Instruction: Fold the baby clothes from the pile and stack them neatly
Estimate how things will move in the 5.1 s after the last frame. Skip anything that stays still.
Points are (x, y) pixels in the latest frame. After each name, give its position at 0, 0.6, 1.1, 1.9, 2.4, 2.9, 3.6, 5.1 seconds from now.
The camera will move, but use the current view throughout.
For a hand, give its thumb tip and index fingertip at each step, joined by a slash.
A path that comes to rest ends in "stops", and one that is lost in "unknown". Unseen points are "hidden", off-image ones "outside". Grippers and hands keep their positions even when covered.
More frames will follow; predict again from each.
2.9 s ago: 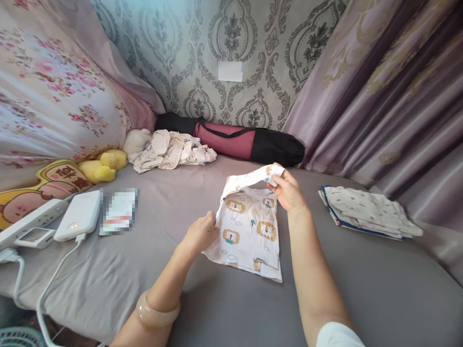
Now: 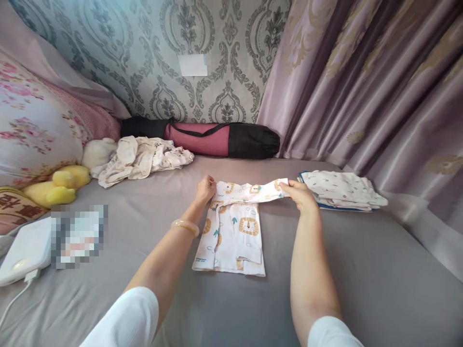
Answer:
left hand: (214, 184)/(215, 182) (215, 184)/(217, 184) (219, 204)/(222, 201) (224, 186)/(227, 191) (218, 181)/(224, 181) (222, 193)/(225, 186) (220, 195)/(224, 186) (227, 222)/(225, 207)
right hand: (277, 183)/(277, 182) (278, 189)/(279, 189) (278, 187)/(274, 186) (240, 187)/(240, 194) (211, 231)/(211, 238) (213, 248)/(213, 254) (209, 253)/(212, 250) (229, 211)/(227, 197)

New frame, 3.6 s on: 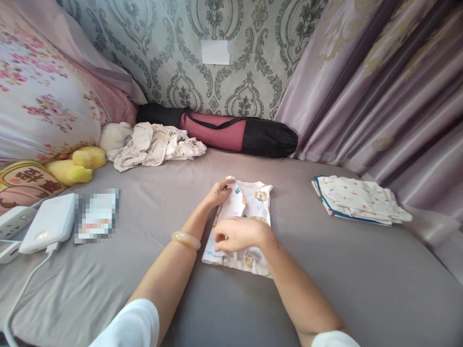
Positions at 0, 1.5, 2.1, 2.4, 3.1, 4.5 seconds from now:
left hand: (231, 190)/(236, 182) (238, 219)/(236, 204) (237, 237)/(236, 214) (238, 261)/(242, 234) (224, 259)/(233, 232) (242, 270)/(237, 233)
right hand: (220, 249)/(222, 246) (241, 208)/(239, 194) (248, 218)/(247, 200) (247, 239)/(248, 218) (262, 252)/(255, 225) (222, 191)/(224, 180)

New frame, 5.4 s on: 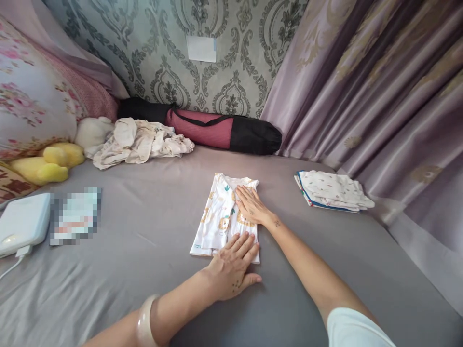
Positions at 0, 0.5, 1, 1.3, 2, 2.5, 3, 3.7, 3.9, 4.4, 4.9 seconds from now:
white lion-print baby shirt: (229, 216) (229, 216) (229, 216) (229, 216) (229, 216) (229, 216) (232, 216) (233, 213) (234, 216) (235, 212) (233, 204)
left hand: (261, 281)/(260, 246) (243, 221)/(240, 200) (231, 187)/(225, 175) (231, 196)/(225, 182) (223, 250)/(227, 225) (197, 259)/(208, 248) (195, 254)/(210, 248) (202, 238)/(213, 238) (199, 237)/(213, 235) (216, 209)/(216, 204) (224, 186)/(220, 188)
right hand: (238, 202)/(236, 190) (244, 186)/(247, 173) (244, 187)/(250, 176) (242, 194)/(247, 181) (233, 240)/(230, 217) (258, 267)/(247, 245) (264, 260)/(244, 246) (262, 245)/(250, 243) (266, 250)/(252, 246) (259, 225)/(257, 215) (255, 195)/(253, 194)

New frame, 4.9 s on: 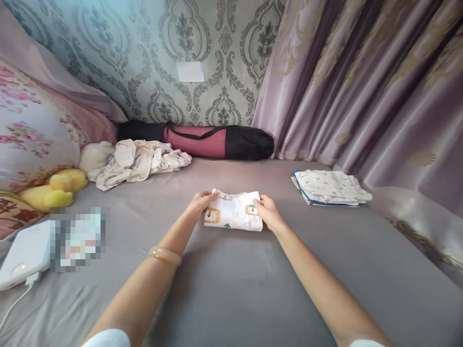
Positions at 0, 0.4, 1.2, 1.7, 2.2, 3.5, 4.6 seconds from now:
left hand: (222, 194)/(219, 197) (217, 195)/(219, 193) (213, 194)/(213, 193) (224, 198)/(222, 186) (233, 207)/(229, 195) (227, 199)/(223, 185) (188, 193)/(193, 190)
right hand: (253, 200)/(252, 199) (255, 195)/(254, 193) (257, 195)/(257, 197) (250, 193)/(246, 186) (233, 205)/(233, 196) (243, 201)/(246, 184) (209, 204)/(211, 188)

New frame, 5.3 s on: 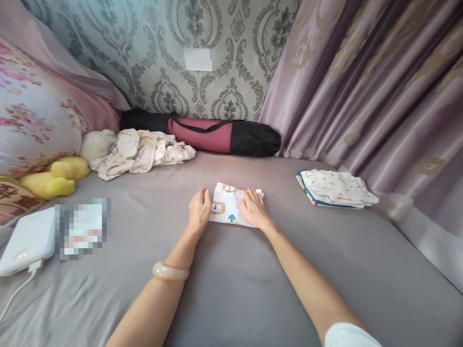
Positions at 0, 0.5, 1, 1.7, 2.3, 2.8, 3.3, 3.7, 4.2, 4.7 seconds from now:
white lion-print baby shirt: (235, 205) (241, 206) (240, 206) (242, 207) (300, 220) (358, 213) (354, 191) (351, 178) (345, 181) (347, 180)
left hand: (207, 191)/(209, 190) (219, 201)/(215, 197) (218, 199)/(212, 198) (222, 201)/(216, 204) (281, 207)/(271, 189) (318, 202)/(319, 190) (320, 191)/(318, 179) (327, 179)/(324, 166) (304, 194)/(302, 188) (270, 204)/(267, 203)
right hand: (244, 199)/(246, 191) (271, 205)/(267, 206) (256, 200)/(260, 210) (254, 203)/(255, 203) (310, 215)/(315, 216) (381, 217)/(373, 211) (375, 195)/(368, 184) (375, 179)/(361, 169) (373, 186)/(361, 175) (372, 184)/(364, 173)

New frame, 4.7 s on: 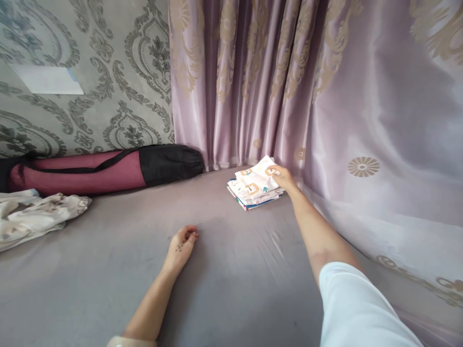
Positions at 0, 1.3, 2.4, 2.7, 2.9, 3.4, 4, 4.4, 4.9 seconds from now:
left hand: (197, 233)/(197, 230) (195, 232)/(197, 229) (194, 233)/(199, 232) (195, 234)/(202, 232) (194, 234)/(202, 230) (181, 231)/(186, 223) outside outside outside
right hand: (274, 176)/(268, 169) (243, 173)/(260, 171) unknown

